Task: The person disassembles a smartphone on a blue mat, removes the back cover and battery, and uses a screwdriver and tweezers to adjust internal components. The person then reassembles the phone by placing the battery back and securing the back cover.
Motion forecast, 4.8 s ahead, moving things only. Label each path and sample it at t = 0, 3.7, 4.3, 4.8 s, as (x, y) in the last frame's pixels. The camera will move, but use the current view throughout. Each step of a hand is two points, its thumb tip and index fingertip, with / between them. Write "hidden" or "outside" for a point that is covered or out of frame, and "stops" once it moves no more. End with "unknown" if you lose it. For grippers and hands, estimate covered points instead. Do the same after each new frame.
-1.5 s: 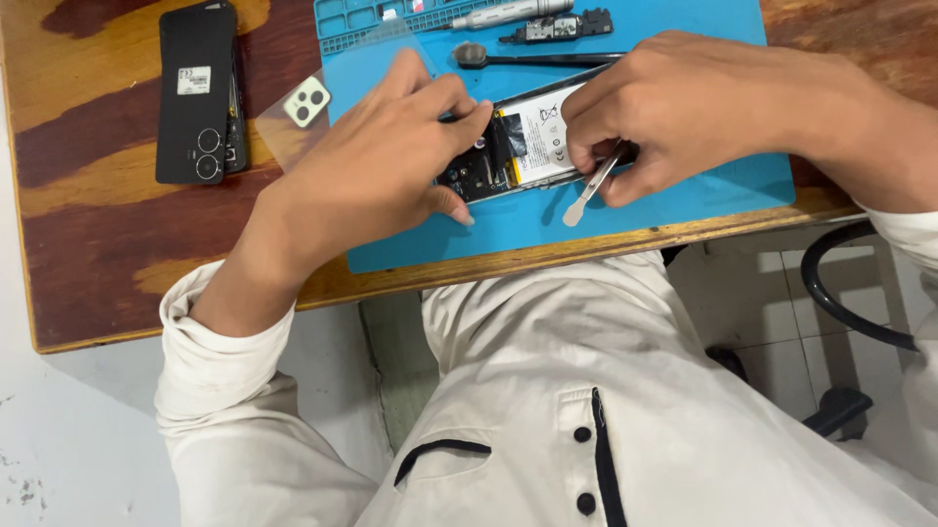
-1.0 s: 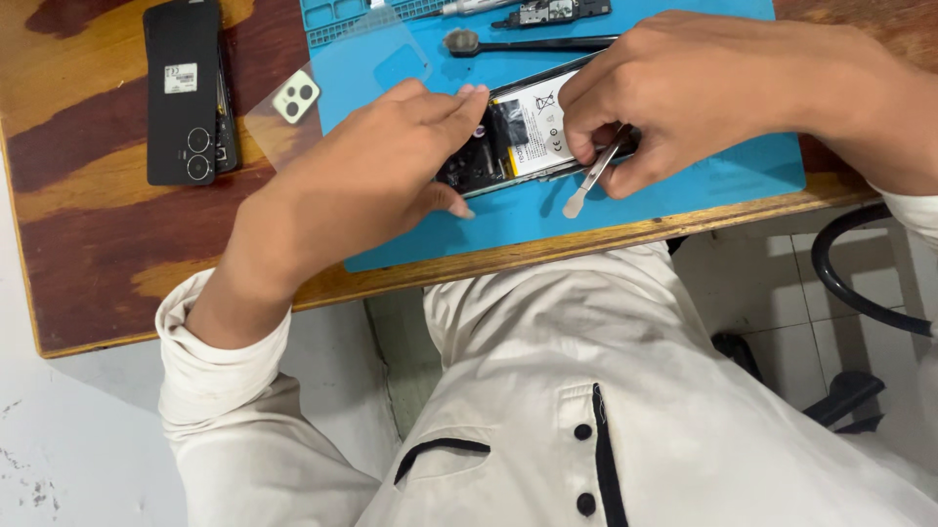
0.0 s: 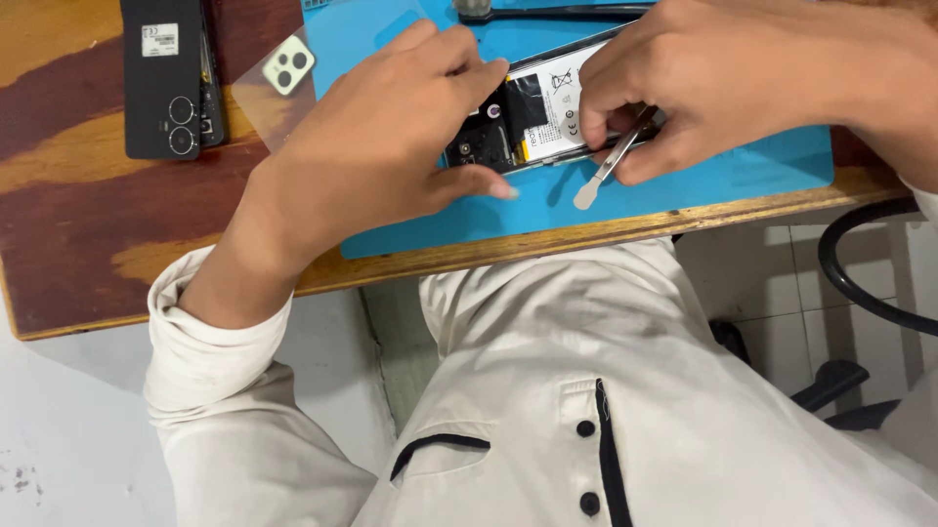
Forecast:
metal tweezers with flat pry end: (613, 158) outside (614, 24) (575, 47)
small black and silver phone module: hidden outside (540, 13) (536, 29)
left hand: (496, 201)/(503, 67) (517, 112)/outside (496, 30)/(475, 31) (501, 40)/(472, 40)
right hand: (633, 169)/(612, 139) outside (584, 52)/outside (563, 62)/(547, 2)

